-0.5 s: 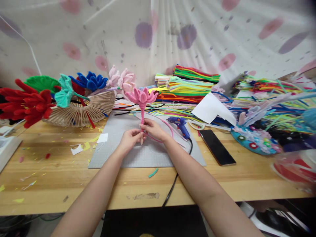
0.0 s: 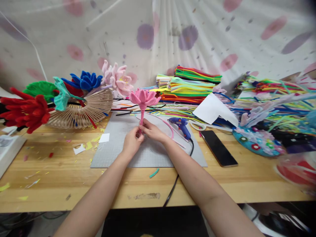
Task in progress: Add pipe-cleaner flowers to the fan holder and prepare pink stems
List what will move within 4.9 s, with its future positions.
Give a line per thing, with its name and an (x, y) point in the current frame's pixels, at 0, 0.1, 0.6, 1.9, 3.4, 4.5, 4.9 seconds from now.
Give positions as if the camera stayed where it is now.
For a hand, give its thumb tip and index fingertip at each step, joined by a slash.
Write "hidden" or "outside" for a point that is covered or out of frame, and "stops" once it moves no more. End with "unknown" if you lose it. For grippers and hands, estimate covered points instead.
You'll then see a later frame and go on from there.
pink pipe-cleaner flower with stem: (144, 103) (146, 104) (147, 104) (149, 101) (126, 95) (108, 117) (105, 114)
left hand: (143, 135)/(143, 134) (143, 136)/(144, 133) (145, 136)/(144, 136) (146, 131)/(143, 131) (141, 128)/(140, 128) (144, 133)/(139, 133) (141, 130)/(136, 131)
right hand: (139, 127)/(141, 128) (140, 127)/(141, 128) (139, 127)/(143, 129) (142, 124)/(144, 126) (142, 127)/(143, 130) (146, 129)/(147, 131) (142, 132)/(144, 133)

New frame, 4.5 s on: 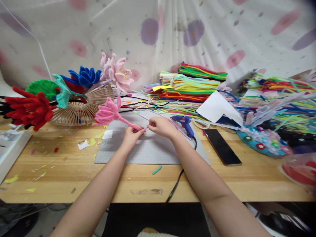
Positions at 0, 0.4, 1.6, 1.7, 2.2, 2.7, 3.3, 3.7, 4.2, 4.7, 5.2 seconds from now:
pink pipe-cleaner flower with stem: (112, 113) (108, 111) (103, 121) (99, 124) (99, 123) (102, 125) stops
pink pipe cleaner: (173, 122) (173, 122) (163, 137) (172, 137) (121, 186) (121, 187) (122, 188) (122, 187) stops
blue hot glue gun: (184, 122) (184, 122) (184, 122) (184, 122) (184, 117) (160, 127) (158, 127) (159, 128) (159, 127) (161, 126) (183, 120)
left hand: (147, 129)/(142, 130) (144, 127)/(139, 128) (142, 129)/(140, 129) (140, 127)/(139, 128) (137, 125)/(132, 126) (139, 125)/(135, 127) (140, 125)/(136, 127) (139, 125)/(135, 127) stops
right hand: (149, 126)/(150, 128) (145, 129)/(147, 130) (168, 141)/(168, 140) (181, 140)/(187, 143) (176, 122)/(177, 122) (155, 132)/(157, 134) (153, 133)/(154, 131) (154, 133)/(154, 132) (154, 132)/(154, 131) (157, 131)/(156, 130) (177, 124)/(181, 123)

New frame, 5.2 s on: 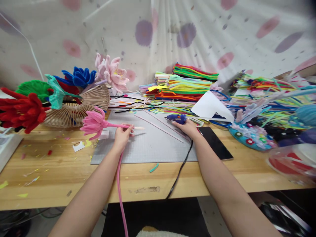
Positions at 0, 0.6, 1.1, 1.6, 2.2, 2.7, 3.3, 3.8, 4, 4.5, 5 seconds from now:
pink pipe-cleaner flower with stem: (97, 124) (92, 121) (86, 122) (100, 117) stops
pink pipe cleaner: (119, 185) (120, 185) (134, 159) (137, 158) stops
left hand: (135, 125)/(130, 126) (129, 124)/(121, 122) (125, 123)/(118, 121) (133, 127)/(127, 123) stops
right hand: (173, 123)/(176, 122) (134, 154)/(127, 152) (160, 135)/(157, 135) (220, 142)/(212, 136) (228, 146)/(222, 143) (227, 145)/(219, 141) (222, 142)/(213, 133) (226, 148)/(216, 142) (226, 148)/(217, 142) (229, 148)/(219, 144) (232, 145)/(223, 144)

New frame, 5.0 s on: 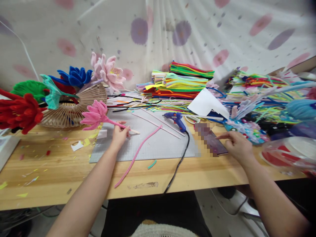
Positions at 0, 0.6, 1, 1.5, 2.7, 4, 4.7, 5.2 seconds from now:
pink pipe-cleaner flower with stem: (98, 117) (98, 116) (96, 114) (117, 102) (135, 104) (142, 104) (153, 100) (141, 83)
pink pipe cleaner: (135, 155) (138, 149) (148, 133) (145, 120) (170, 131) (168, 134) (171, 131) (166, 131)
left hand: (130, 126)/(125, 123) (132, 126)/(127, 122) (130, 125)/(123, 121) (132, 124)/(129, 121) (139, 129)/(139, 124) (138, 125)/(139, 123) (142, 130)/(142, 131) (139, 129)/(138, 130)
right hand: (227, 140)/(218, 139) (127, 167)/(127, 163) (135, 135)/(133, 137) (141, 120)/(141, 123) (137, 134)/(138, 133) (136, 132)/(136, 129) (139, 126)/(142, 125) (138, 122)/(139, 124)

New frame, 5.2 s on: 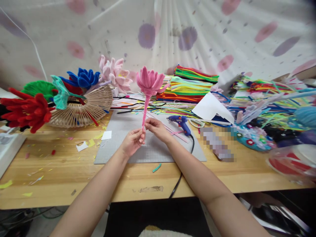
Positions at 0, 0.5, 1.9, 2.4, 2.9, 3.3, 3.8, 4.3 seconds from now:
pink pipe-cleaner flower with stem: (150, 86) (162, 98) (136, 87) (148, 88) (138, 94) (134, 89) (132, 84) (117, 87)
pink pipe cleaner: (172, 134) (148, 125) (152, 120) (133, 115) (122, 108) (154, 106) (147, 110) (151, 101)
left hand: (146, 131)/(145, 132) (150, 135)/(153, 133) (139, 130)/(138, 125) (145, 131)/(148, 126) (142, 127)/(142, 129) (141, 126)/(142, 124) (143, 127)/(144, 125) (150, 128)/(151, 131)
right hand: (145, 124)/(146, 126) (144, 124)/(143, 125) (136, 123)/(133, 122) (145, 123)/(145, 124) (134, 124)/(136, 128) (144, 119)/(147, 123) (141, 118)/(141, 123) (141, 121)/(143, 124)

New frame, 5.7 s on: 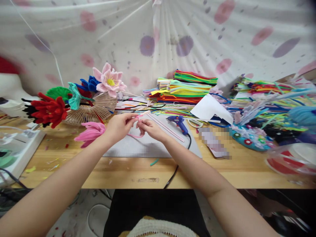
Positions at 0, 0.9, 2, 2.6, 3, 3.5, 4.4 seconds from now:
pink pipe-cleaner flower with stem: (94, 134) (87, 131) (90, 134) (87, 136) (90, 134) stops
pink pipe cleaner: (141, 117) (135, 124) (133, 124) (133, 126) (137, 129) (137, 129) (140, 126)
left hand: (137, 120)/(139, 118) (131, 121)/(129, 123) (131, 125)/(129, 127) (130, 127)/(127, 130) (131, 128)/(130, 131) stops
right hand: (136, 123)/(136, 129) (136, 129)/(137, 135) (136, 129)/(140, 134) (138, 131)/(139, 135) (139, 133)/(138, 137) (139, 130)/(140, 135) (141, 122)/(143, 126)

